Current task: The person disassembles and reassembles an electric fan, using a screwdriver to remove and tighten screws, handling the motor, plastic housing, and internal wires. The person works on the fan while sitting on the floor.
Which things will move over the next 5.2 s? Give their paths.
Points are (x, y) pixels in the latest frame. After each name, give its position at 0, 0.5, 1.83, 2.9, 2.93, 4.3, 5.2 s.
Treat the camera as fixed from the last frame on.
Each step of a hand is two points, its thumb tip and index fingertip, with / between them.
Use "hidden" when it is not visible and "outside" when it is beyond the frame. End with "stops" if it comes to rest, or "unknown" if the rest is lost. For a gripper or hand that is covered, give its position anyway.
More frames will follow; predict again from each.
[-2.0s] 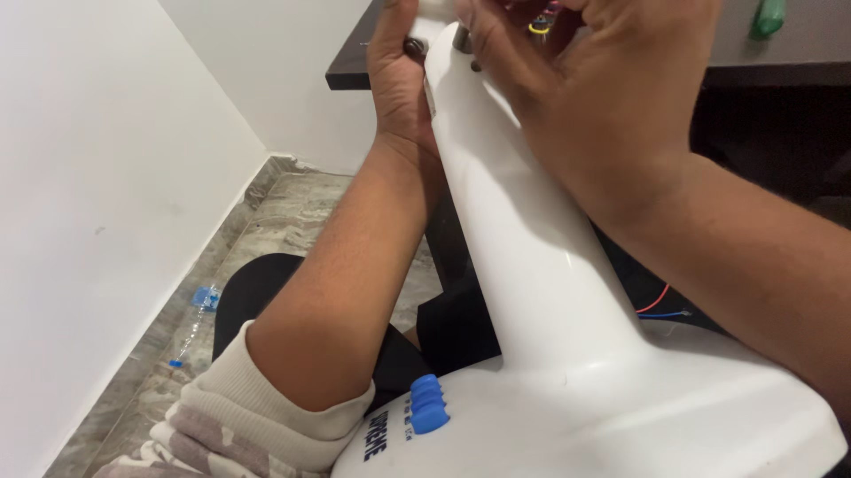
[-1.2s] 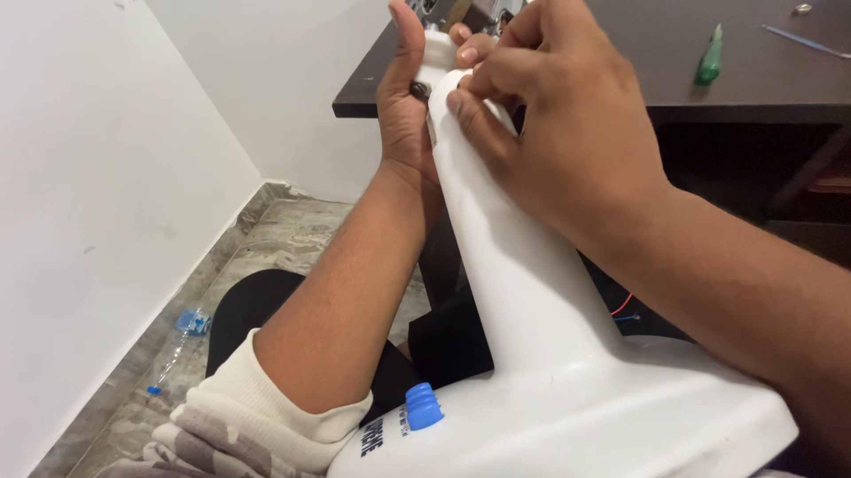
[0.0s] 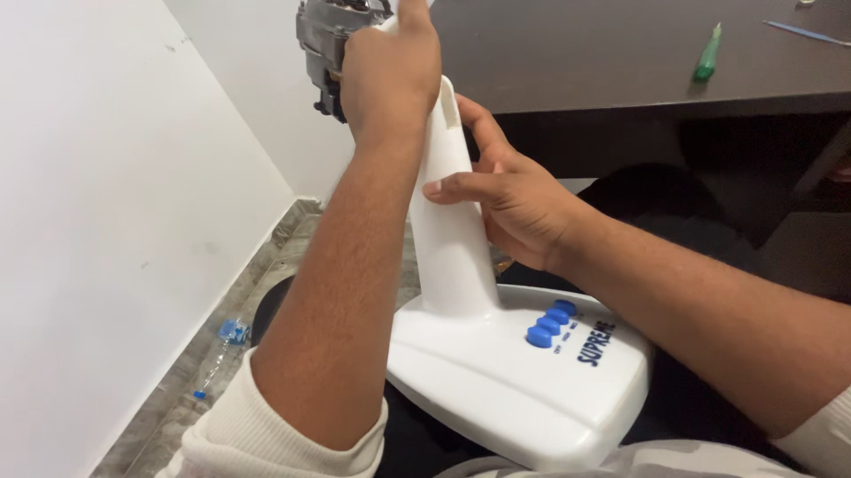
white fan stand with motor: (455, 259) (437, 265) (470, 264) (505, 247) (504, 248) (499, 242) (497, 246)
small metal nut: (789, 22) (789, 22) (789, 22) hidden hidden (531, 63) (531, 63)
left hand: outside/(409, 66) (397, 60)/(409, 87) (477, 110)/(493, 134) (561, 107)/(535, 104) (559, 108)/(535, 107) (549, 109)/(534, 116) (550, 109)/(538, 115)
right hand: (426, 199)/(449, 96) (447, 175)/(428, 114) (600, 134)/(587, 148) outside (677, 11)/(684, 14) (539, 67)/(546, 46) (550, 73)/(549, 55)

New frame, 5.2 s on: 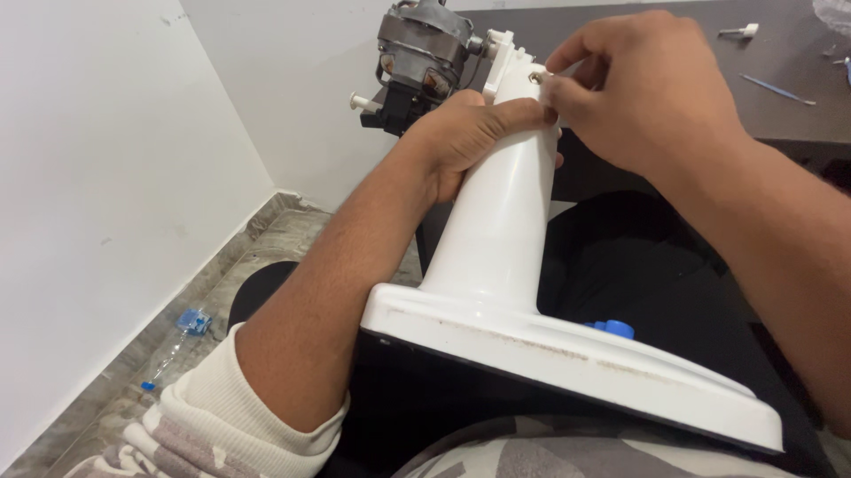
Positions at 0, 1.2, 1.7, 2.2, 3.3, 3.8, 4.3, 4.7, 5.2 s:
white fan stand with motor: (488, 246) (483, 248) (477, 241) (494, 239) (510, 242) (528, 251) (512, 238) (508, 223) (507, 222)
green screwdriver: (692, 94) (692, 94) (692, 94) (692, 94) (692, 94) (692, 94) (692, 94) (677, 104) (670, 17)
metal pivot bolt: hidden hidden hidden hidden hidden (480, 88) (461, 81) (458, 90) (460, 92)
left hand: (553, 121)/(537, 127) (486, 60)/(534, 85) (466, 61)/(560, 75) (467, 39)/(534, 81) (535, 40)/(491, 89) (504, 106)/(498, 91) (492, 103)/(455, 81) (491, 110)/(436, 84) (480, 121)/(453, 96)
right hand: (554, 88)/(555, 71) (466, 187)/(563, 117) (475, 185)/(498, 201) (523, 163)/(441, 183) (477, 250)/(500, 207) (496, 226)/(503, 216) (608, 165)/(629, 92) (666, 159)/(661, 111) (657, 24)/outside

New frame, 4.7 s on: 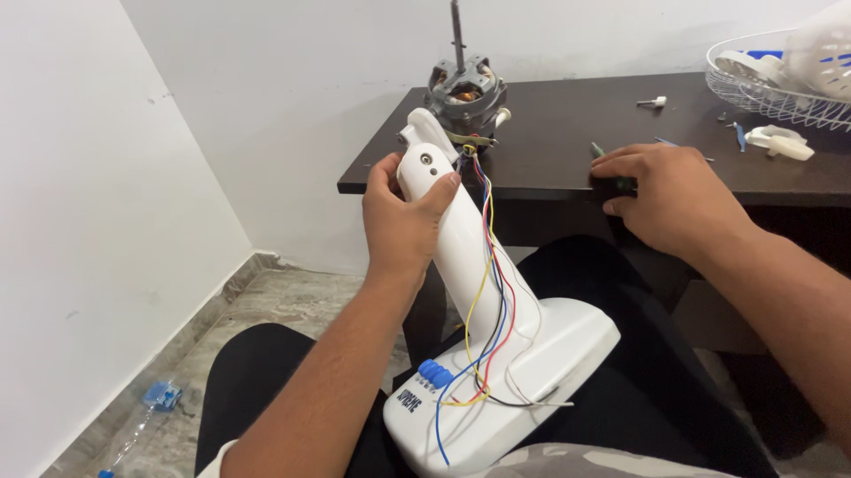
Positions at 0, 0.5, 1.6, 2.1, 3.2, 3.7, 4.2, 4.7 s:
white fan stand with motor: (479, 272) (478, 272) (487, 282) (482, 282) (451, 308) stops
green screwdriver: (609, 165) (582, 109) (501, 121) (517, 129) (516, 181) (521, 178) (519, 175) (535, 190)
metal pivot bolt: (425, 159) (427, 161) (444, 158) (464, 151) hidden hidden hidden hidden
left hand: (455, 176)/(406, 155) (446, 186)/(422, 164) (466, 191)/(440, 167) (481, 188)/(444, 153) (484, 217)/(446, 172) stops
right hand: (609, 209)/(599, 169) (574, 113)/(587, 82) (495, 114)/(518, 116) (499, 136)/(509, 114) (517, 189)/(518, 172) (526, 183)/(533, 192) (524, 188)/(519, 170) (530, 170)/(542, 197)

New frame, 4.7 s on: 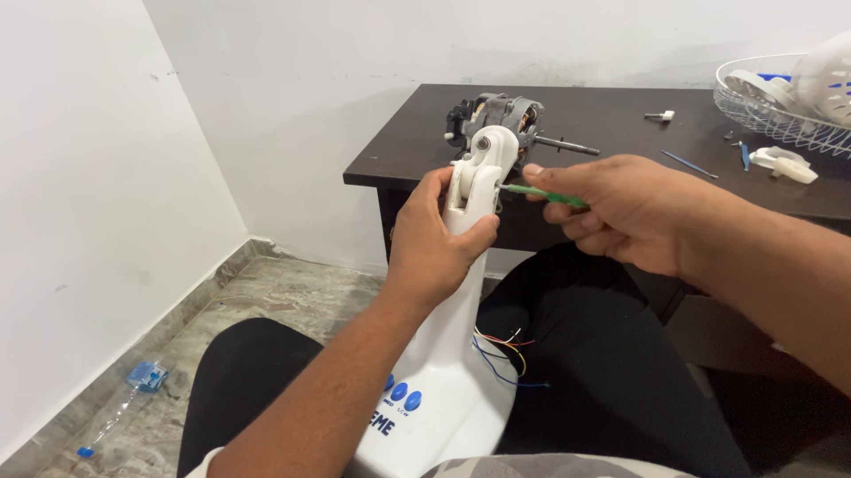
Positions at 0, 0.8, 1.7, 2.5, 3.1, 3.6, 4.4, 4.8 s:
green screwdriver: (545, 195) (564, 171) (552, 188) stops
right hand: (540, 175)/(550, 203) (558, 178)/(571, 176) (580, 162)/(564, 177) (559, 184)/(585, 219) (571, 186)/(577, 216) (554, 193)/(571, 197) (554, 180)/(570, 179) (570, 184)/(578, 212)

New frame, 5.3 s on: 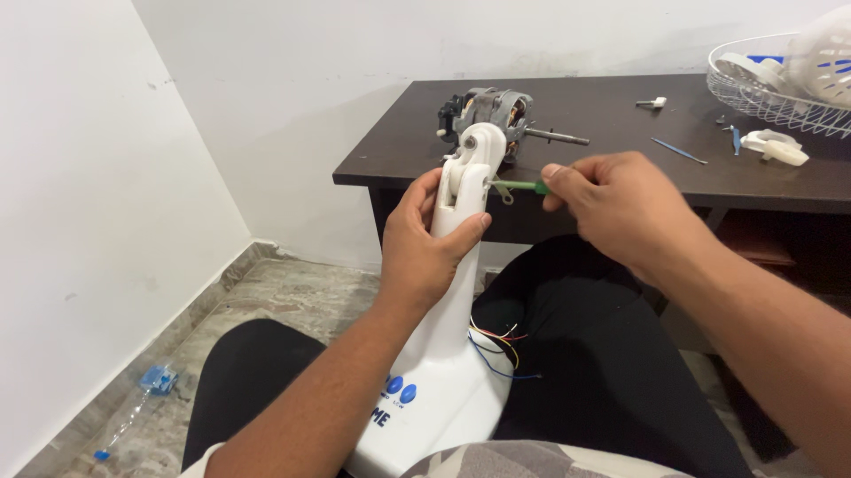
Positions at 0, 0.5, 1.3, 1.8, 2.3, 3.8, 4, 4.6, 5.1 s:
white fan stand with motor: (444, 308) (446, 308) (444, 289) (447, 287) (448, 288) (449, 294) (449, 297) (450, 290) (445, 298)
green screwdriver: (537, 187) (547, 176) (528, 182) (543, 182) (528, 187) (515, 193) (512, 191) (513, 186) (498, 201)
left hand: (485, 221)/(452, 174) (486, 221)/(452, 170) (463, 132)/(470, 168) (461, 138)/(494, 185) (447, 148)/(490, 183) (440, 162)/(489, 200) (438, 163)/(487, 200) (440, 167)/(488, 198) (435, 171)/(482, 200)
right hand: (546, 176)/(562, 208) (538, 179)/(560, 176) (531, 183)/(548, 193) (531, 194)/(549, 184) (535, 175)/(551, 219) (527, 204)/(527, 190) (535, 191)/(528, 199) (531, 195)/(540, 185) (507, 193)/(508, 204)

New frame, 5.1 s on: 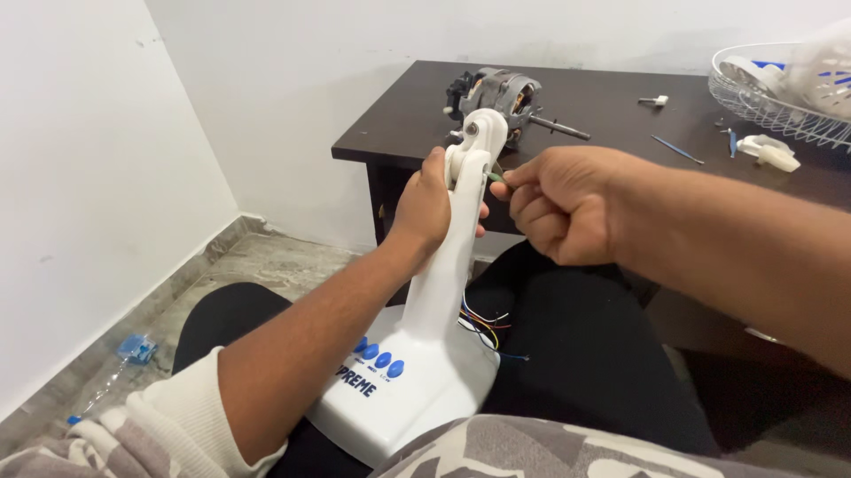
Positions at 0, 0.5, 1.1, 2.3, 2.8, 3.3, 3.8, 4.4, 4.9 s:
white fan stand with motor: (439, 272) (438, 280) (431, 285) (470, 274) stops
green screwdriver: (499, 177) (509, 172) (516, 162) (490, 88) (498, 76) (491, 68) (489, 67) (500, 73) (507, 72)
left hand: (436, 141)/(482, 175) (458, 134)/(484, 173) (492, 202)/(457, 151) (476, 153)/(484, 144) (478, 154)/(490, 187) (498, 22)/(487, 48) (504, 9)/(492, 38) (521, 18)/(529, 39) (509, 24)/(532, 24)
right hand: (508, 169)/(509, 180) (525, 185)/(530, 188) (545, 146)/(539, 164) (485, 70)/(486, 85) (482, 82)/(496, 75) (479, 81)/(482, 83) (486, 59)/(467, 71) (486, 69)/(473, 77) (491, 73)/(489, 73)

